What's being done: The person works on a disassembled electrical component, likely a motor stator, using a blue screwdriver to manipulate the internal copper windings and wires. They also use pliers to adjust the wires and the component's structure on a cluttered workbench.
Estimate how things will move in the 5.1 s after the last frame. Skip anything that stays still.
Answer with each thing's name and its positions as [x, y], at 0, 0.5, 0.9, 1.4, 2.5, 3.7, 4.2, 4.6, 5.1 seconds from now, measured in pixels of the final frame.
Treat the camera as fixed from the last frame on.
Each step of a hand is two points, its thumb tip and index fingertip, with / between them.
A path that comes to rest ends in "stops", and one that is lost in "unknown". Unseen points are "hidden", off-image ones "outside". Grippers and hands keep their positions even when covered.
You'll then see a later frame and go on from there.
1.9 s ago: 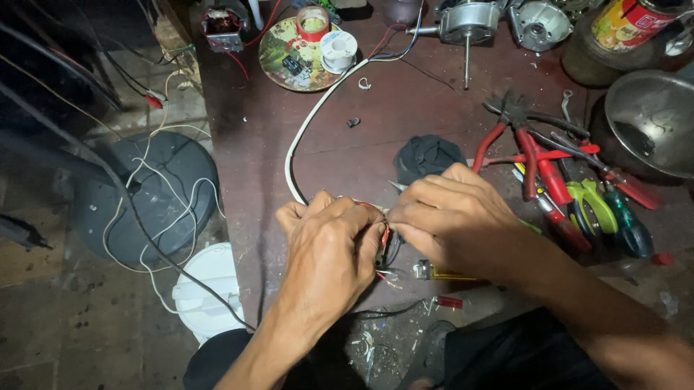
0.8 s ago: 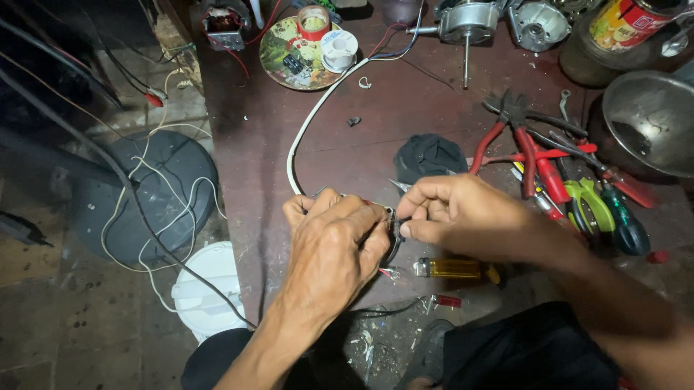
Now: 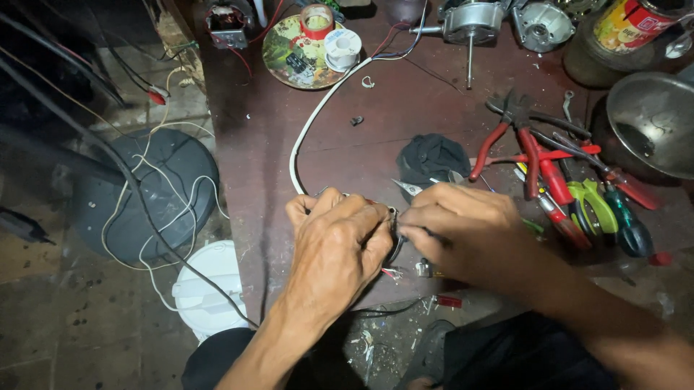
right hand: [407, 220]/[407, 227] [402, 218]/[406, 223] [402, 223]/[409, 223] [410, 228]/[405, 223] [410, 226]/[405, 213] [412, 230]/[399, 207] [401, 217]/[410, 224] [408, 216]/[410, 226] [413, 234]/[396, 209]

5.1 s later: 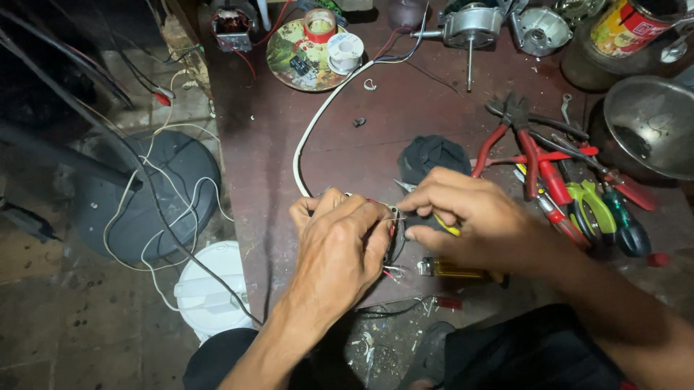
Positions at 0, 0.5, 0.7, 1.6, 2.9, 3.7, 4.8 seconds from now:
motor stator with copper windings: [385, 224] [386, 226] [386, 226] [387, 227] [368, 223] [374, 219] [377, 214]
left hand: [385, 222]/[387, 229] [382, 224]/[383, 232] [384, 224]/[381, 236] [385, 224]/[385, 232] [321, 212]/[326, 190] [346, 228]/[367, 204] [357, 196]/[360, 196]
right hand: [414, 232]/[396, 208] [401, 213]/[410, 216] [399, 213]/[416, 219] [402, 212]/[409, 215] [476, 221]/[483, 224] [482, 215]/[490, 218] [484, 215]/[489, 217]

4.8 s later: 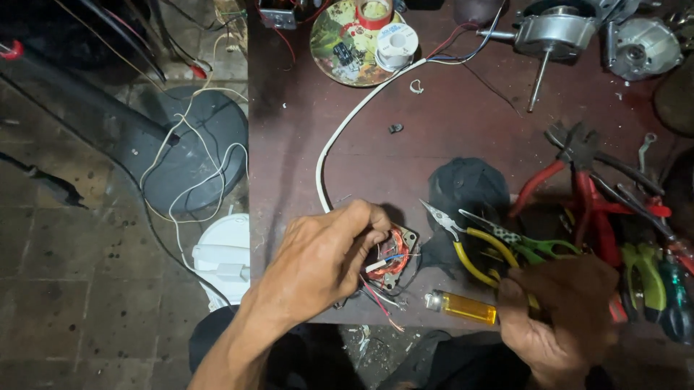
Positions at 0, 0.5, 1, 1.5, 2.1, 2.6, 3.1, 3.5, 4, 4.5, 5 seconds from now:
motor stator with copper windings: [389, 253] [388, 252] [383, 242] [382, 242] [380, 242] [379, 243] [380, 247] stops
blue-handled blade tool: [551, 297] [551, 297] [551, 297] [551, 297] [551, 297] [551, 297] [551, 297] [551, 297] [551, 297] [522, 288] [496, 280]
left hand: [372, 232]/[373, 236] [359, 235]/[373, 227] [349, 261]/[353, 243] [348, 268]/[356, 248] [346, 257]/[342, 250] [344, 254]/[336, 253] [342, 270]/[352, 261] [309, 327]/[299, 365] [284, 317]/[288, 325] [329, 345]/[314, 338] [332, 378]/[317, 343]
right hand: [509, 278]/[513, 279] [489, 281]/[491, 293] [423, 278]/[389, 268] [420, 284]/[384, 256] [373, 281]/[372, 259] [371, 277]/[375, 275] [444, 281]/[442, 272] [593, 280]/[594, 272] [596, 303]/[599, 283] [612, 281]/[580, 288] [527, 302]/[517, 279]

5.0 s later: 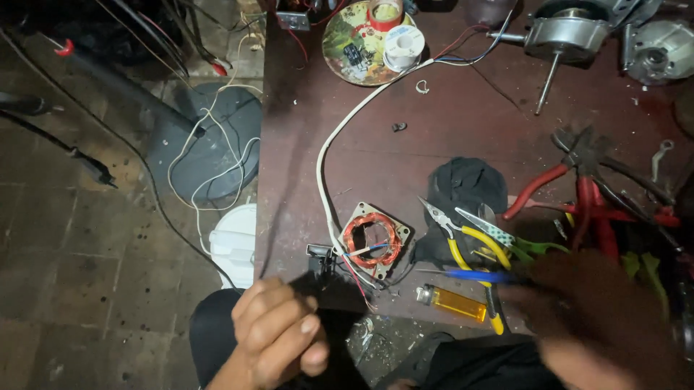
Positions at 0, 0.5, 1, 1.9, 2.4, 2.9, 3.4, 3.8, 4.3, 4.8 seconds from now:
blue-handled blade tool: [483, 276] [442, 276] [433, 273] [428, 271] [434, 269] [421, 272] [442, 267] [451, 257] [438, 251] [435, 248]
left hand: [318, 352]/[308, 320] [343, 346]/[334, 341] [350, 344]/[349, 327] [361, 333]/[359, 316] [357, 331]/[357, 314] [357, 330]/[356, 313] [358, 331]/[358, 313] [357, 330]/[357, 313] [361, 322]/[357, 316] [362, 322]/[357, 315]
right hand: [517, 302]/[510, 279] [469, 278]/[452, 282] [444, 275]/[445, 279] [439, 278]/[445, 276] [448, 274]/[456, 277] [434, 279]/[438, 276] [466, 277]/[468, 272] [492, 273]/[483, 263] [477, 264]/[465, 252] [468, 259]/[458, 247]

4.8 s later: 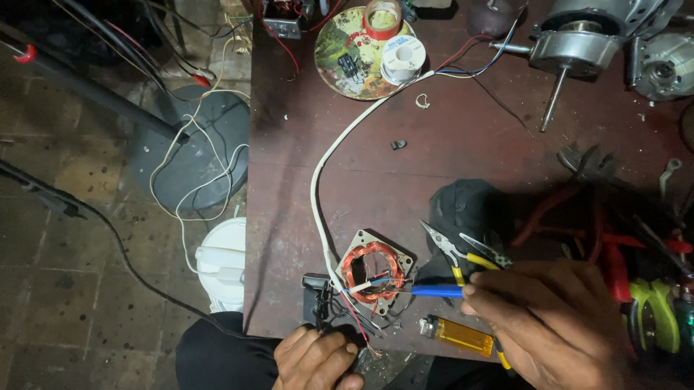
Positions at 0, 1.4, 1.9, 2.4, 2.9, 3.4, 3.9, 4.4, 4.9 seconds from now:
blue-handled blade tool: [442, 291] [444, 292] [444, 292] [445, 290] [444, 289] [456, 287] [549, 301] [505, 262] [498, 273]
left hand: [362, 365]/[355, 352] [362, 366]/[356, 351] [362, 370]/[356, 351] [362, 364]/[356, 351] [362, 369]/[358, 351] [361, 371]/[358, 351] [357, 341]/[353, 353] [351, 328]/[353, 350] [358, 339]/[354, 345]
right hand: [479, 302]/[468, 290] [466, 304]/[473, 291] [466, 306]/[470, 287] [470, 307]/[470, 288] [473, 301]/[471, 290] [496, 317]/[492, 297] [561, 305]/[601, 282] [524, 259]/[548, 252] [522, 267]/[523, 262]

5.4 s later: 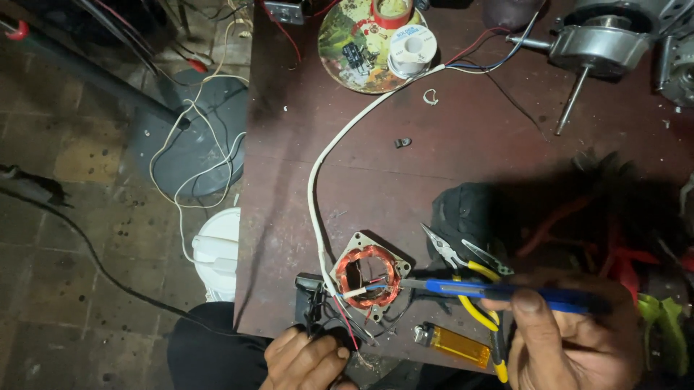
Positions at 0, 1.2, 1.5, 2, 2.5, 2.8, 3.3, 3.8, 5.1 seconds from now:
left hand: [355, 361]/[349, 354] outside/[339, 291] [328, 369]/[335, 296] [315, 325]/[363, 270] [326, 279]/[378, 259] [318, 288]/[383, 251] [330, 285]/[374, 267] [328, 285]/[386, 246] [353, 274]/[366, 250]
right hand: [526, 289]/[535, 293] [514, 307]/[548, 289] [518, 306]/[561, 292] [519, 299]/[567, 290] [534, 302]/[579, 293] [527, 301]/[575, 295] [526, 301]/[575, 292] [528, 310]/[579, 291] [520, 297]/[558, 292]

